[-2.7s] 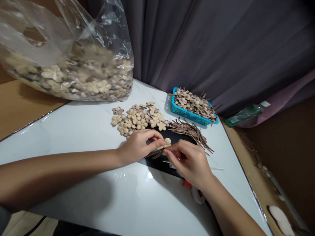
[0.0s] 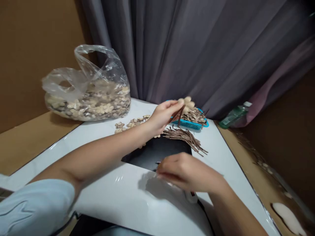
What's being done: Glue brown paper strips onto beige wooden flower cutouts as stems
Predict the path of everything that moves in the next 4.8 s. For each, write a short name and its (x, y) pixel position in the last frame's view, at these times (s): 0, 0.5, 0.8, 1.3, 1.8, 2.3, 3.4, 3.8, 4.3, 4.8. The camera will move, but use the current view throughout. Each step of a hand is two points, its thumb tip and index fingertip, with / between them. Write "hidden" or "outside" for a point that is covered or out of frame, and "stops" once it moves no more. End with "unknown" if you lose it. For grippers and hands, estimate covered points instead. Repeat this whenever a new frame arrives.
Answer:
beige flower with brown strips: (186, 104) (165, 137) (163, 141) (162, 142) stops
left hand: (182, 102)/(183, 102) (164, 135)/(164, 133) (161, 140)/(163, 136) (162, 140)/(162, 143) (160, 140)/(159, 144) (160, 139)/(161, 142) (161, 140)/(160, 142) (160, 141)/(160, 144) (160, 140)/(161, 140) (159, 133)/(158, 139)
right hand: (166, 171)/(164, 172) (170, 141)/(166, 137) (164, 140)/(165, 139) (165, 140)/(166, 139) (163, 140)/(165, 140) (164, 138)/(166, 139) (163, 140)/(168, 138) (164, 140)/(171, 137) stops

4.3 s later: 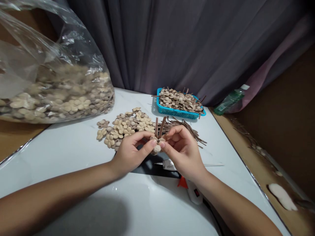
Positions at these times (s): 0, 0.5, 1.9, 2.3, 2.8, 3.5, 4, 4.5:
left hand: (155, 141)/(156, 142) (153, 133)/(152, 141) (152, 137)/(151, 142) (153, 138)/(151, 144) (153, 140)/(155, 141) (151, 137)/(150, 142) (156, 142)/(155, 145) (156, 145)/(155, 145)

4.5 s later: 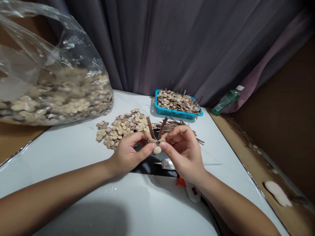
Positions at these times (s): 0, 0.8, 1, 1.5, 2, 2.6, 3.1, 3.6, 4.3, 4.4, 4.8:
beige flower with brown strips: (157, 146) (159, 152) (158, 152) (158, 141) (158, 142) (158, 142) (157, 142) (156, 143) (154, 145) (154, 144) (157, 144)
left hand: (154, 145)/(153, 145) (151, 154)/(158, 154) (148, 154)/(157, 154) (156, 143)/(157, 136) (158, 146)/(155, 140) (158, 147)/(149, 135) (158, 144)/(153, 133) (159, 146)/(155, 133) (157, 144)/(154, 142) (157, 143)/(155, 140) (146, 143)/(154, 138)
right hand: (162, 144)/(172, 138) (163, 161)/(163, 167) (161, 163)/(161, 170) (163, 150)/(164, 156) (160, 144)/(166, 131) (159, 143)/(164, 135) (159, 144)/(164, 135) (161, 140)/(163, 137) (159, 144)/(163, 138) (160, 143)/(164, 137) (163, 139)/(168, 133)

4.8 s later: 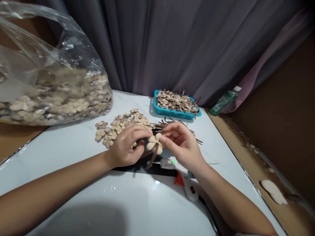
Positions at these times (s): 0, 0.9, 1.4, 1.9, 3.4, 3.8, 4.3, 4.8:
beige flower with brown strips: (156, 144) (154, 148) (153, 151) (153, 151) (155, 144) (155, 146) (152, 152) (153, 152)
left hand: (145, 143)/(153, 138) (150, 152)/(153, 151) (152, 158)/(154, 156) (149, 154)/(153, 152) (152, 142)/(153, 143) (153, 141)/(153, 145) (152, 139)/(147, 149) (151, 144)/(146, 151)
right hand: (161, 138)/(166, 133) (159, 153)/(156, 154) (157, 155)/(157, 158) (160, 154)/(159, 157) (158, 141)/(160, 145) (156, 141)/(158, 146) (152, 147)/(157, 151) (152, 147)/(157, 151)

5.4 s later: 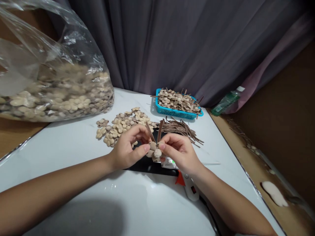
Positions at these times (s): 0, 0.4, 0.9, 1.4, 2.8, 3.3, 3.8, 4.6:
beige flower with brown strips: (156, 150) (157, 150) (157, 151) (157, 150) (154, 145) (156, 141) (155, 142) (156, 144)
left hand: (150, 145)/(149, 142) (154, 147)/(154, 147) (156, 147)/(156, 147) (154, 147)/(154, 145) (149, 135)/(150, 124) (151, 135)/(150, 126) (152, 141)/(149, 123) (155, 140)/(151, 128)
right hand: (158, 147)/(162, 150) (159, 143)/(162, 149) (158, 144)/(162, 150) (159, 144)/(162, 149) (158, 140)/(159, 145) (159, 137)/(161, 140) (160, 141)/(161, 142) (158, 142)/(160, 144)

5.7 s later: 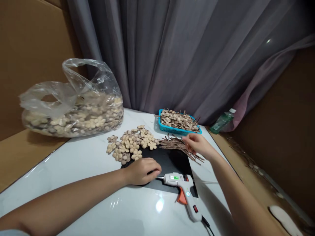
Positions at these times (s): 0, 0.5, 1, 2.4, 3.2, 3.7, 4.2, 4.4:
white hot glue gun: (185, 186) (184, 186) (190, 161) (177, 176) stops
beige flower cutout: (136, 155) (140, 156) (155, 167) (149, 160) (149, 160) (149, 159) (148, 157) (148, 156)
left hand: (159, 173)/(161, 174) (142, 156)/(138, 155) (152, 162)/(153, 163) (150, 157)/(149, 159) (150, 158)/(150, 160) (149, 157)/(149, 158) (148, 154)/(147, 155) (148, 153)/(147, 154)
right hand: (181, 138)/(185, 144) (182, 193)/(195, 202) (182, 171)/(179, 165) (173, 185)/(176, 199) stops

